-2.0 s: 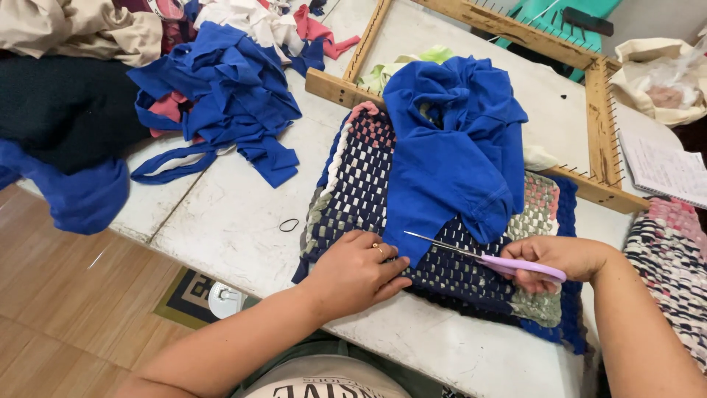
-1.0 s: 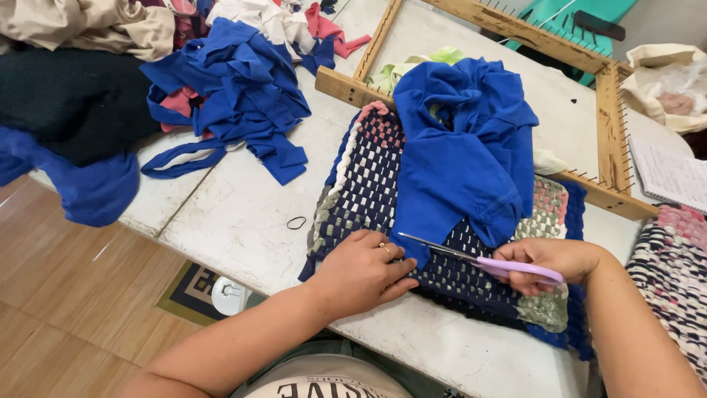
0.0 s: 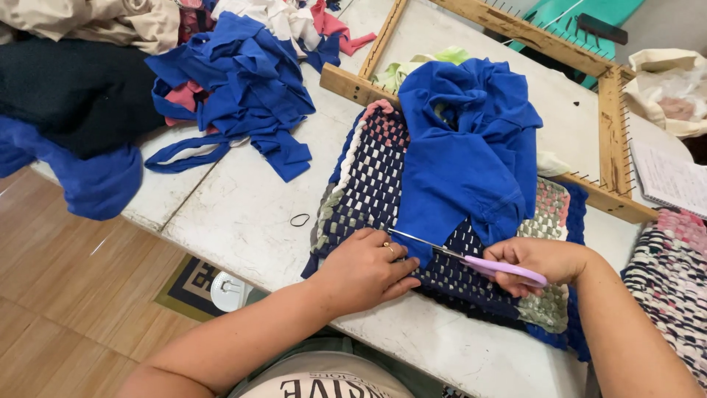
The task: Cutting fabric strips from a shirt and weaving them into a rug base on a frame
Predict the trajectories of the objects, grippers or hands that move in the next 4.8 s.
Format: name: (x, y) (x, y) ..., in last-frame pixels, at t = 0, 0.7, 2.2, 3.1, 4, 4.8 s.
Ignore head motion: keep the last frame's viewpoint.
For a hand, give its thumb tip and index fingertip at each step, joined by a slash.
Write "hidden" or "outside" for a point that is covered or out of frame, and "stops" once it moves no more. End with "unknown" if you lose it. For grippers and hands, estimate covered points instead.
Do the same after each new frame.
scissors with lilac handles: (466, 259) (450, 253) (499, 193) (498, 189) (559, 212) (565, 205)
small blue fabric scrap: hidden (417, 251) (412, 257) (408, 254) (259, 180) (259, 180)
left hand: (415, 281)/(415, 261) (419, 281)/(416, 261) (402, 248)/(400, 245) (392, 242)/(390, 234) (402, 172)/(385, 159) (427, 139)/(436, 141)
right hand: (494, 282)/(499, 282) (474, 274)/(480, 274) (481, 219)/(485, 228) (481, 216)/(482, 224) (500, 217)/(554, 220) (511, 224)/(534, 227)

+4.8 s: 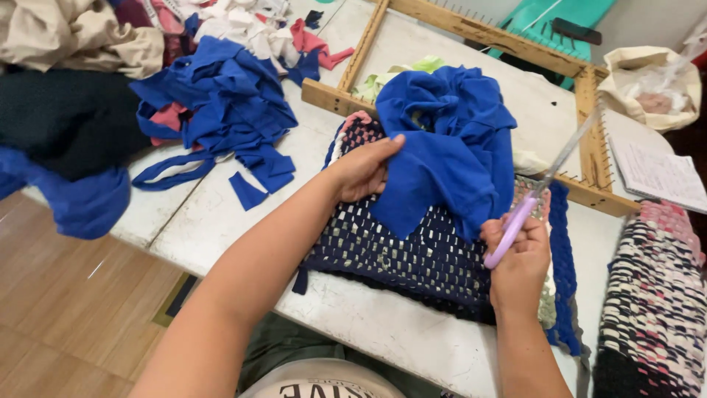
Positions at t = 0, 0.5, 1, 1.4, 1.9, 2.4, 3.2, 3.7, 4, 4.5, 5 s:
scissors with lilac handles: (535, 195) (484, 187) (478, 192) (414, 234) (418, 231) (426, 228) (420, 229) (419, 229) (427, 229) stops
royal blue shirt: (447, 146) (441, 143) (444, 146) (441, 136) (434, 137) stops
left hand: (400, 143)/(410, 145) (413, 191)/(416, 193) (421, 190)/(421, 190) (377, 124)/(387, 130) (383, 145)/(393, 125) (391, 168)/(400, 141) (398, 166)/(399, 142) (398, 165)/(401, 139) (401, 188)/(411, 147) (409, 194)/(411, 156) (407, 199)/(412, 155)
right hand: (486, 218)/(508, 218) (459, 220)/(476, 217) (456, 225)/(475, 221) (434, 264)/(400, 274) (436, 265)/(398, 270) (440, 260)/(405, 267) (425, 263)/(407, 272) (416, 269)/(412, 276) (434, 263)/(411, 268) (433, 263)/(409, 266) (429, 263)/(411, 270)

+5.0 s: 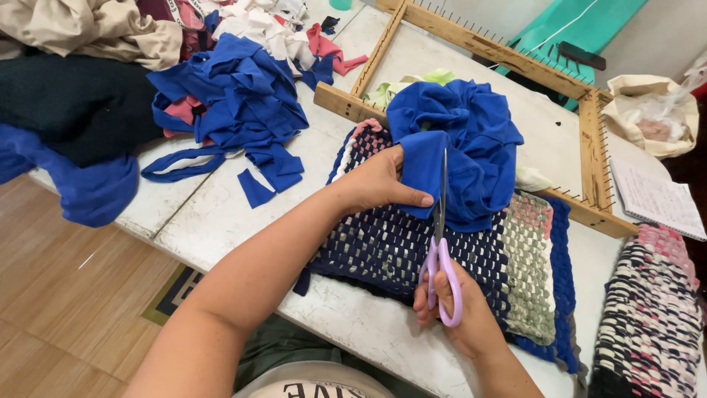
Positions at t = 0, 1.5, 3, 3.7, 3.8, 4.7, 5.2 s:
left hand: (425, 205)/(433, 162) (428, 196)/(431, 171) (420, 232)/(444, 182) (426, 201)/(439, 182) (416, 146)/(429, 169) (410, 138)/(443, 172) (415, 144)/(424, 160)

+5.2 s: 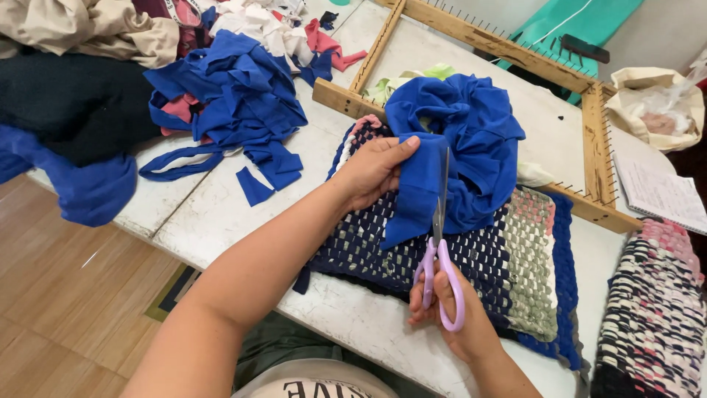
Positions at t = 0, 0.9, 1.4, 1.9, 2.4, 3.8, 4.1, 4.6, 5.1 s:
left hand: (414, 142)/(424, 157) (423, 151)/(439, 169) (429, 186)/(440, 154) (428, 175)/(436, 163) (428, 178)/(437, 158) (434, 202)/(443, 161) (435, 220)/(450, 179) (430, 177)/(440, 141) (417, 152)/(422, 134)

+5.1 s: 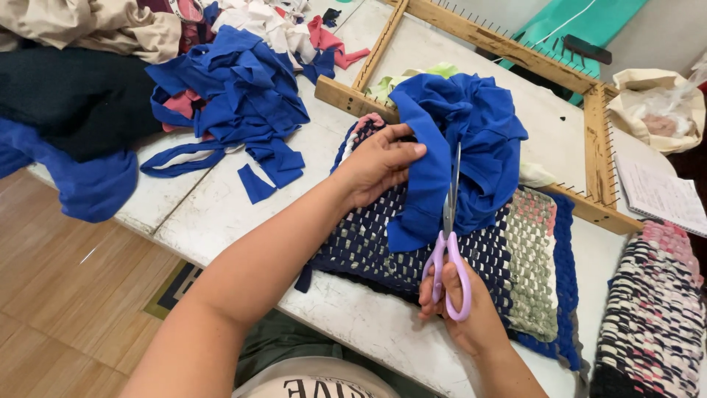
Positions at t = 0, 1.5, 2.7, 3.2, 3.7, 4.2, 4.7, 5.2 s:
scissors with lilac handles: (449, 229) (441, 230) (455, 228) (450, 227) (439, 230) (434, 233) (429, 237) (447, 233)
left hand: (419, 150)/(425, 132) (427, 177)/(434, 149) (436, 215)/(457, 162) (440, 203)/(447, 154) (408, 133)/(428, 135) (394, 120)/(380, 104) (384, 110)/(419, 130) (435, 190)/(446, 137)
right hand: (452, 262)/(427, 269) (443, 262)/(423, 270) (459, 263)/(429, 263) (447, 261)/(431, 268) (436, 267)/(426, 276) (431, 271)/(422, 275) (429, 273)/(418, 280) (449, 267)/(421, 266)

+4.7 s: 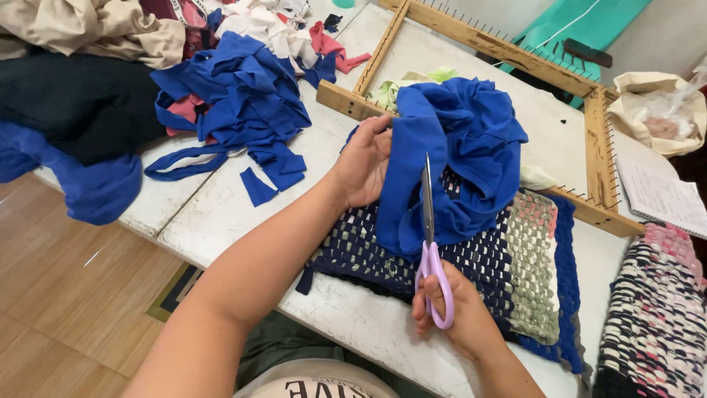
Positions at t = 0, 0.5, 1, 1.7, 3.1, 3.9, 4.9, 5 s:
scissors with lilac handles: (430, 240) (448, 236) (454, 232) (440, 234) (447, 231) (455, 228) stops
left hand: (386, 115)/(420, 134) (436, 194)/(446, 141) (437, 204)/(448, 142) (405, 128)/(431, 133) (431, 209)/(450, 146) (422, 236)/(458, 184) (440, 190)/(446, 151) (441, 195)/(449, 154)
right hand: (430, 276)/(419, 282) (450, 269)/(422, 268) (456, 268)/(428, 268) (436, 268)/(426, 279) (445, 264)/(430, 274) (465, 265)/(432, 267) (458, 269)/(430, 265) (459, 268)/(430, 263)

